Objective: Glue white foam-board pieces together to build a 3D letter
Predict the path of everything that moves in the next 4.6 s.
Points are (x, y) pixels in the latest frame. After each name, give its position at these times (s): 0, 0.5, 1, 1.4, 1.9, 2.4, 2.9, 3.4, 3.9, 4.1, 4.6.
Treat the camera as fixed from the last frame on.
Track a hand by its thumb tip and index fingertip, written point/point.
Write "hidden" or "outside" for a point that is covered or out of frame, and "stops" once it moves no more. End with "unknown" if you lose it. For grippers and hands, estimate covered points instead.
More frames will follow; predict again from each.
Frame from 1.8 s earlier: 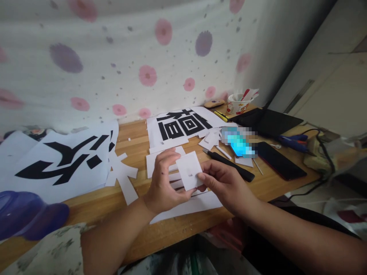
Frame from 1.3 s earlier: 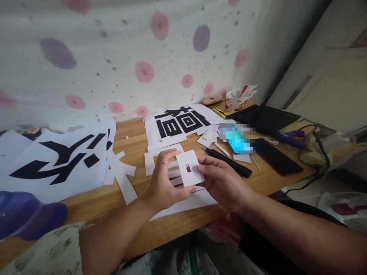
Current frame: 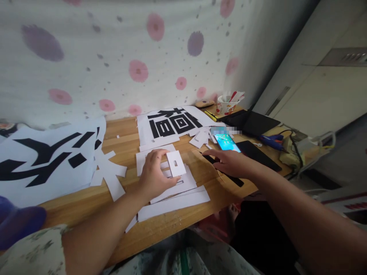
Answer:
small white foam-board block with a rectangular hole: (176, 163) (177, 164) (179, 166) (179, 168) (180, 168) (181, 168) (180, 168) (179, 167) (177, 166) (178, 166) (183, 170)
black utility knife: (222, 169) (223, 166) (262, 154) (245, 156) (232, 156) (231, 167) (229, 170) (233, 171) (218, 168) (214, 168) (213, 167)
left hand: (175, 174)/(169, 153) (178, 175)/(170, 155) (179, 177)/(171, 155) (180, 178)/(175, 155) (182, 177)/(177, 157) (182, 177)/(176, 157) (182, 177)/(175, 157) (180, 174)/(174, 155) (176, 172)/(172, 152) (175, 173)/(170, 151) (182, 183)/(176, 155)
right hand: (215, 164)/(203, 154) (214, 155)/(200, 149) (216, 150)/(222, 144) (203, 160)/(213, 167) (197, 162)/(206, 167) (197, 167)/(207, 174) (197, 170)/(207, 177) (199, 170)/(208, 175) (211, 161)/(200, 158) (210, 161)/(200, 161) (190, 169)/(185, 153)

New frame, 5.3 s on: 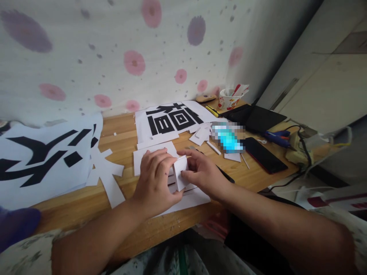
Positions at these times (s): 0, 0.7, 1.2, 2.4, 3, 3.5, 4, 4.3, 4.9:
small white foam-board block with a rectangular hole: (181, 173) (181, 180) (182, 183) (183, 189) (179, 180) (177, 178) (175, 176) (176, 175) (177, 178)
left hand: (178, 180)/(180, 161) (187, 189)/(187, 161) (189, 196)/(187, 162) (189, 199)/(188, 166) (179, 187)/(183, 161) (176, 184)/(182, 160) (177, 183)/(180, 157) (178, 182)/(181, 157) (178, 183)/(185, 159)
right hand: (182, 174)/(176, 154) (180, 180)/(170, 157) (180, 184)/(169, 166) (180, 189)/(170, 171) (183, 176)/(180, 167) (180, 177)/(178, 178) (178, 177)/(176, 176) (179, 177)/(177, 176) (180, 175)/(181, 178)

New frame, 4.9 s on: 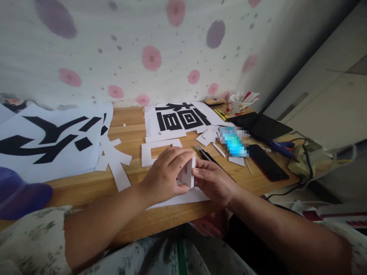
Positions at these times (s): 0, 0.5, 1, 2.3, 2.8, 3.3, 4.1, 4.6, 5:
small white foam-board block with a rectangular hole: (187, 172) (188, 170) (188, 173) (196, 161) (197, 166) (201, 175) (267, 209) (282, 225) (276, 230)
left hand: (186, 177)/(197, 155) (192, 185)/(195, 151) (186, 182)/(196, 157) (189, 165)/(189, 168) (188, 172)/(187, 177) (196, 174)/(190, 178) (278, 236)/(258, 213) (297, 251)/(280, 227) (290, 249)/(275, 232)
right hand: (192, 170)/(190, 173) (199, 168)/(185, 166) (198, 173)/(182, 169) (209, 162)/(210, 145) (204, 170)/(202, 158) (204, 179)/(207, 176) (285, 241)/(263, 215) (297, 252)/(268, 220) (287, 256)/(263, 225)

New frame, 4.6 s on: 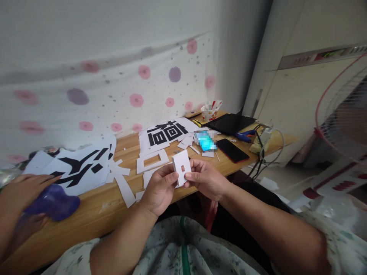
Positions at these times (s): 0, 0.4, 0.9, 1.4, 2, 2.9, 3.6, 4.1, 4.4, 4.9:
small white foam-board block with a rectangular hole: (182, 168) (180, 171) (180, 169) (170, 155) (180, 158) (187, 163) (186, 164) (189, 164) stops
black utility knife: (188, 160) (188, 160) (188, 160) (188, 160) (200, 158) (215, 149) (221, 150) (220, 150) (223, 152) (216, 158)
left hand: (179, 173)/(183, 169) (175, 172)/(181, 172) (172, 170)/(177, 167) (168, 154)/(165, 160) (181, 157)/(177, 159) (187, 164)/(184, 162) (186, 163)/(185, 160) (189, 165)/(188, 167) unknown
right hand: (185, 176)/(187, 172) (183, 179)/(185, 175) (183, 175)/(186, 172) (191, 155)/(189, 153) (196, 159)/(195, 155) (207, 148)/(208, 148) (213, 143)/(210, 139) (212, 145)/(211, 136) (213, 146)/(210, 138) (212, 149)/(206, 145)

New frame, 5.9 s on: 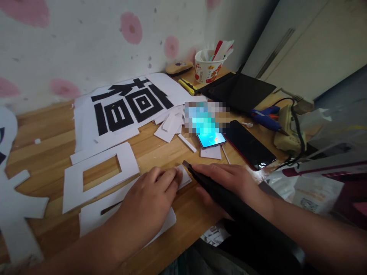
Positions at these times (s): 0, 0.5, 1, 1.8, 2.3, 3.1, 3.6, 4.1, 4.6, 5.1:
small white foam-board block with a rectangular hole: (181, 177) (181, 177) (180, 178) (179, 178) (178, 180) (181, 186) (175, 203) (163, 199) (161, 196) (163, 192)
black utility knife: (244, 214) (234, 217) (236, 251) outside hidden (209, 249) stops
left hand: (169, 190)/(181, 177) (172, 188)/(179, 178) (167, 188)/(180, 175) (170, 189)/(179, 178) (171, 189)/(179, 176) (168, 199)/(182, 183) (163, 212)/(180, 199) (158, 204)/(167, 183) (147, 191)/(151, 175) (152, 209)/(153, 173)
right hand: (200, 187)/(190, 170) (199, 189)/(187, 173) (203, 203)/(188, 187) (214, 220)/(199, 202) (221, 221)/(207, 200) (209, 180)/(193, 170) (202, 197)/(191, 168) (169, 211)/(169, 200) (175, 201)/(163, 162) (175, 191)/(166, 154)

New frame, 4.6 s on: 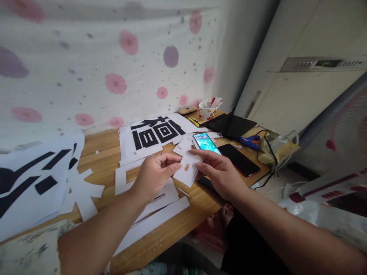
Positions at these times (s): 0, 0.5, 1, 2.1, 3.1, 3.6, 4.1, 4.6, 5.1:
small white foam-board block with a rectangular hole: (187, 167) (188, 164) (193, 167) (191, 171) (188, 182) (191, 175) stops
left hand: (181, 163)/(181, 160) (184, 169)/(182, 159) (190, 180)/(186, 162) (184, 183)/(186, 163) (180, 172)/(176, 169) (182, 177)/(181, 162) (189, 189)/(186, 157) (187, 187)/(186, 159) (188, 186)/(190, 162)
right hand: (194, 164)/(188, 153) (195, 159)/(189, 149) (200, 161)/(193, 152) (196, 167)/(192, 160) (191, 178)/(190, 177) (194, 172)/(192, 171) (195, 168)/(195, 170) (192, 167)/(193, 170) (193, 173)/(192, 172)

